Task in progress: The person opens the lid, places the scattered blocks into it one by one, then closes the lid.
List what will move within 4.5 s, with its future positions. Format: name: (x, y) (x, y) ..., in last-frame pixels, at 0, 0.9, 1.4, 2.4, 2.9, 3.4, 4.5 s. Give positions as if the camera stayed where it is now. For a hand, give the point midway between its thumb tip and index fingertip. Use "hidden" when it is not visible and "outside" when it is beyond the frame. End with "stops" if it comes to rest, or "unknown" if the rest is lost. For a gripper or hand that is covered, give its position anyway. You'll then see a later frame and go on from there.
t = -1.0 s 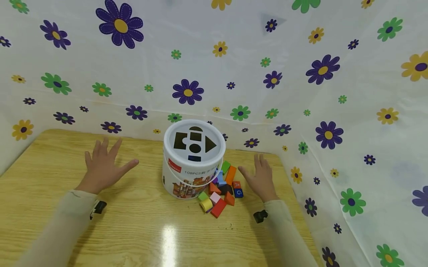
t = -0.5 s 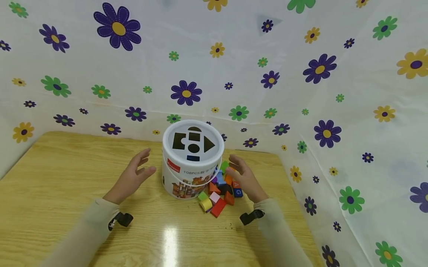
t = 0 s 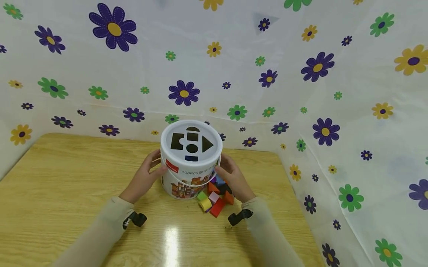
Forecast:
white toy block bucket: (190, 168) (179, 169) (156, 170) (130, 173) stops
white shape-sorter lid: (191, 142) (180, 143) (156, 143) (127, 146) stops
left hand: (167, 156) (158, 157) (134, 159) (112, 162) (115, 170) (121, 169) (125, 166)
right hand: (217, 159) (204, 160) (183, 161) (166, 168) (174, 159) (157, 164) (153, 167)

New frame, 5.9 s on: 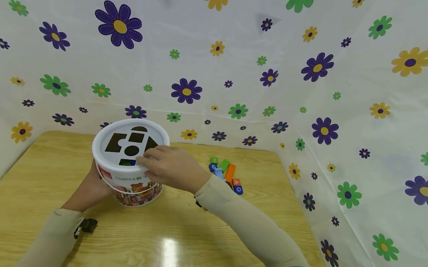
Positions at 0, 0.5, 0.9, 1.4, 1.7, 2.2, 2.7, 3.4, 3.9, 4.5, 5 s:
right hand: (147, 167) (148, 170) (147, 169) (147, 169) (142, 166) (144, 168) (146, 169) (137, 171) (141, 169) (158, 160) (159, 160)

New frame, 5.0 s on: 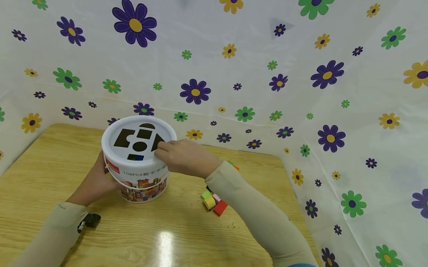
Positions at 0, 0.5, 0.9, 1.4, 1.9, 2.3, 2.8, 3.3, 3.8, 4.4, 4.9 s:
white shape-sorter lid: (139, 140) (140, 140) (142, 133) (145, 129) (189, 132) (224, 140) (257, 158) (260, 169) (260, 172) stops
right hand: (166, 158) (161, 163) (161, 154) (169, 152) (202, 156) (230, 161) (257, 172) (259, 182) (257, 187) (245, 189) (243, 191)

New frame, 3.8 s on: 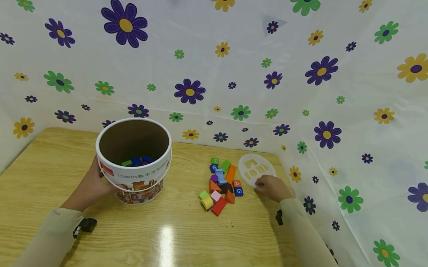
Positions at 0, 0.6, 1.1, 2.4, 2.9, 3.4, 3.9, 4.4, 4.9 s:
blue letter G cube: (238, 191) (238, 191) (238, 191) (239, 192) (239, 192) (242, 190) (243, 187) (243, 179) (239, 174)
right hand: (254, 186) (243, 188) (241, 191) (242, 192) (241, 192) (243, 191) (245, 187) (245, 179) (240, 173)

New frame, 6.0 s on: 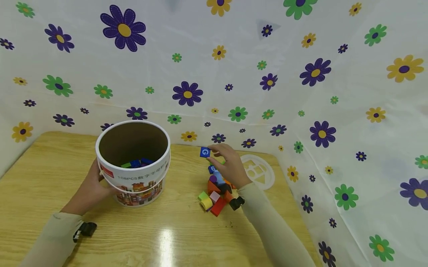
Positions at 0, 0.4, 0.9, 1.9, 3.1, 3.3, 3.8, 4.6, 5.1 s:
blue letter G cube: (205, 152) (190, 147) (159, 140) (139, 141) (141, 147) hidden hidden hidden hidden
right hand: (209, 153) (194, 148) (166, 142) (147, 141) (144, 145) (144, 145) (153, 148) (227, 169) (237, 182)

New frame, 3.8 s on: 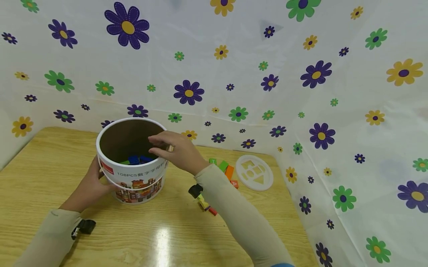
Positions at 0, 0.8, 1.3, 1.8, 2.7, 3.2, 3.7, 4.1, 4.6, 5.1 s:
orange letter A cube: (234, 184) (234, 184) (234, 184) (234, 184) (236, 181) (230, 171) (220, 162) (216, 157) (209, 153) (206, 152)
right hand: (154, 146) (227, 169) (236, 182) (236, 183) (237, 181) (232, 172) (222, 164) (218, 157) (211, 154) (210, 154)

